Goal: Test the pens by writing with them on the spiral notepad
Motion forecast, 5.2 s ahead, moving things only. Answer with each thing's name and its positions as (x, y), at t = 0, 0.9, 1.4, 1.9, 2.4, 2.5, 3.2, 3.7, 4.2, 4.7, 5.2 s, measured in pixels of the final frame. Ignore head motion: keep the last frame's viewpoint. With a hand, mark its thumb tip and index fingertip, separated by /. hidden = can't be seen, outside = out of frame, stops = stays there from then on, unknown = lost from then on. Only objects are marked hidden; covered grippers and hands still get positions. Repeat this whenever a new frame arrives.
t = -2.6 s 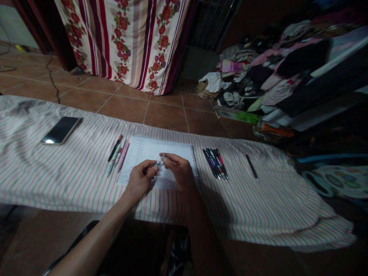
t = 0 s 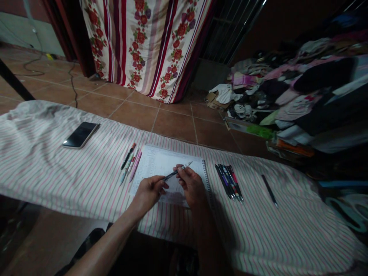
black pen with silver ends: (174, 173) (181, 170) (161, 169) (156, 171) stops
left hand: (167, 181)/(169, 187) (166, 196)/(171, 199) (150, 198)/(153, 191) stops
right hand: (178, 167)/(177, 168) (174, 164)/(175, 162) (151, 164)/(152, 166) (146, 167)/(148, 169) (148, 168)/(149, 171) stops

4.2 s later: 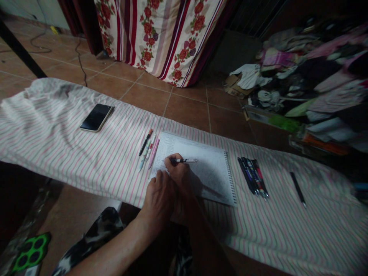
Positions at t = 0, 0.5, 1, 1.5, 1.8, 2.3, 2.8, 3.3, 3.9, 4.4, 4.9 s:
black pen with silver ends: (180, 160) (179, 161) (178, 162) (199, 162) (227, 172) (313, 200) (323, 197) (310, 190) (316, 192) stops
left hand: (169, 188)/(172, 180) (170, 189)/(172, 181) (170, 189)/(172, 181) (169, 184)/(171, 186) (175, 188)/(174, 189) (201, 201)/(199, 192) (202, 201)/(201, 195) (198, 197)/(199, 194) (163, 166)/(166, 164) (134, 155)/(137, 154) (147, 161)/(147, 163)
right hand: (167, 158)/(168, 161) (168, 158)/(168, 162) (167, 159)/(168, 162) (181, 158)/(181, 157) (206, 164)/(204, 159) (286, 195)/(276, 190) (320, 203)/(314, 204) (320, 205)/(311, 198) (237, 178)/(230, 169) (172, 176)/(170, 171) (185, 174)/(182, 169)

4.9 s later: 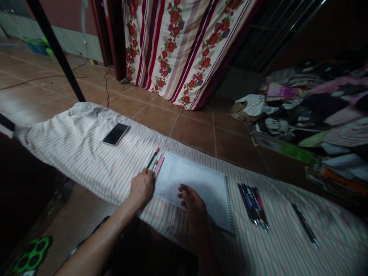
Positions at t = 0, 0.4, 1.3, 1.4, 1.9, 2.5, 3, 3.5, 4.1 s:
white pen with red label: (156, 165) (156, 165) (156, 164) (155, 164) (153, 164) (168, 165) (187, 189) (190, 191) (189, 194)
left hand: (152, 176)/(152, 178) (152, 175)/(151, 177) (152, 171)/(149, 172) (152, 171)/(149, 171) (148, 168)/(147, 169) (160, 168)/(158, 169) (177, 187)/(176, 190) (186, 195)/(186, 191) (181, 203)/(187, 197)
right hand: (183, 191)/(181, 187) (184, 192)/(182, 188) (184, 192)/(182, 189) (184, 192)/(182, 189) (183, 192)/(180, 189) (186, 189)/(184, 185) (205, 189)/(197, 189) (197, 189)/(192, 187) (197, 189)/(191, 192)

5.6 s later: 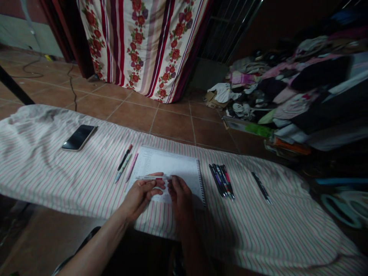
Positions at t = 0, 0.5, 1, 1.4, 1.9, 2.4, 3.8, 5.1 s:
white pen with red label: (154, 178) (157, 180) (163, 180) (162, 180) (161, 181) (161, 183) (159, 184) (158, 182)
left hand: (159, 183)/(162, 175) (147, 179)/(151, 171) (160, 187)/(165, 177) (154, 187)/(161, 176) (156, 186)/(161, 182) (158, 187)/(161, 185) (156, 188)/(158, 187) (153, 187)/(159, 181)

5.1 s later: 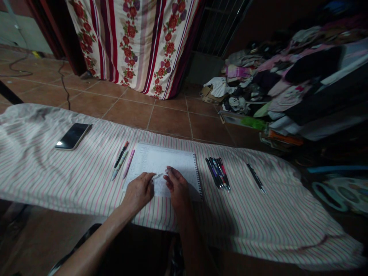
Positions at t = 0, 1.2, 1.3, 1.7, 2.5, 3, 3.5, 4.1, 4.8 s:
white pen with red label: (155, 177) (153, 175) (153, 175) (153, 176) (152, 175) (152, 176) (152, 177) (150, 176) (148, 175)
left hand: (150, 183)/(156, 176) (150, 180)/(154, 175) (150, 181)/(154, 175) (150, 181)/(154, 176) (149, 180)/(152, 175) (149, 180)/(153, 175) (149, 180)/(152, 176) (147, 180)/(150, 176) (143, 179)/(147, 174)
right hand: (168, 171)/(168, 167) (176, 172)/(175, 168) (177, 172)/(175, 168) (183, 174)/(178, 168) (166, 173)/(163, 175) (158, 174)/(156, 175) (159, 172)/(157, 173) (164, 170)/(162, 171) (161, 172)/(159, 170)

